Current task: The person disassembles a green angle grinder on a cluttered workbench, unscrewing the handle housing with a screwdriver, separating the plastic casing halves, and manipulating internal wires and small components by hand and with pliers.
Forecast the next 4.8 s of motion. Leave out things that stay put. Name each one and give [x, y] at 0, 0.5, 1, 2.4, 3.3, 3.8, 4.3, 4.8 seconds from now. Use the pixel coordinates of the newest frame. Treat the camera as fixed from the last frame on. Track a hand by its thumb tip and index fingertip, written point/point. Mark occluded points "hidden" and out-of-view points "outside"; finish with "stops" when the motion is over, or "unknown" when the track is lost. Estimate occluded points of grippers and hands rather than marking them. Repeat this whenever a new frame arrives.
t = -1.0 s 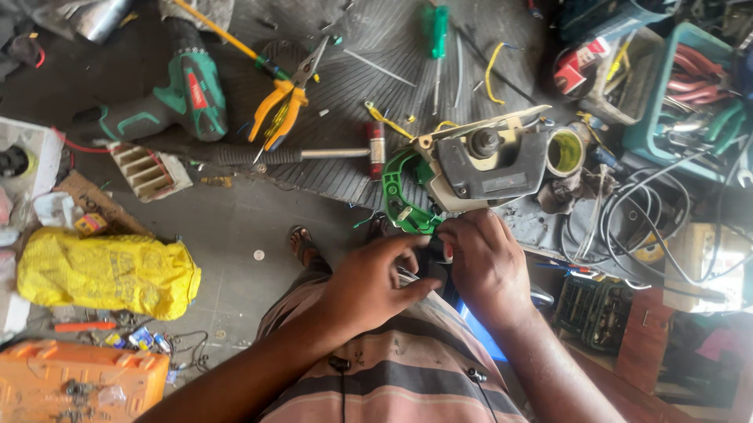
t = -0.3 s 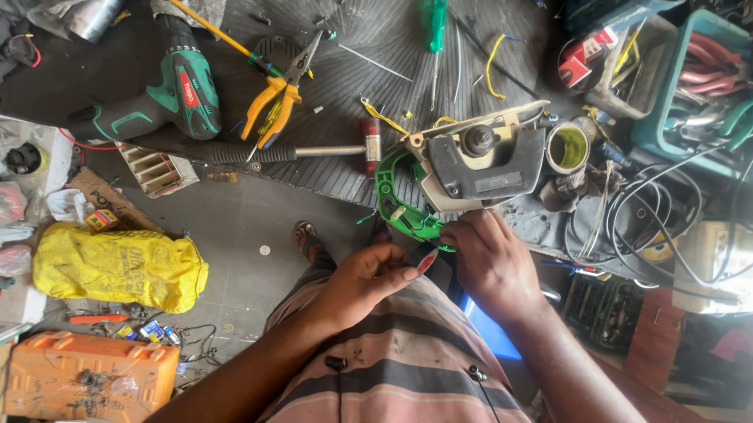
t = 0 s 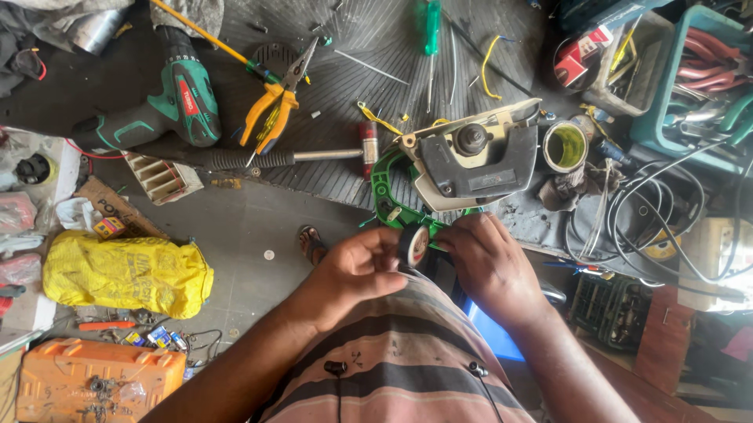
black electrical tape roll with red core: [414, 246] [420, 252] [426, 259] [411, 264] [426, 250] [434, 242] [425, 273] [417, 271]
left hand: [403, 276]/[410, 250] [422, 244]/[433, 217] [429, 276]/[430, 222] [416, 275]/[416, 243] [428, 257]/[430, 215] [422, 250]/[422, 226] [417, 247]/[419, 239] [408, 253]/[418, 249]
right hand: [449, 256]/[443, 236] [442, 262]/[433, 247] [440, 245]/[444, 236] [429, 257]/[435, 248] [438, 252]/[445, 246] [414, 272]/[431, 250] [401, 283]/[424, 277] [392, 273]/[427, 255]

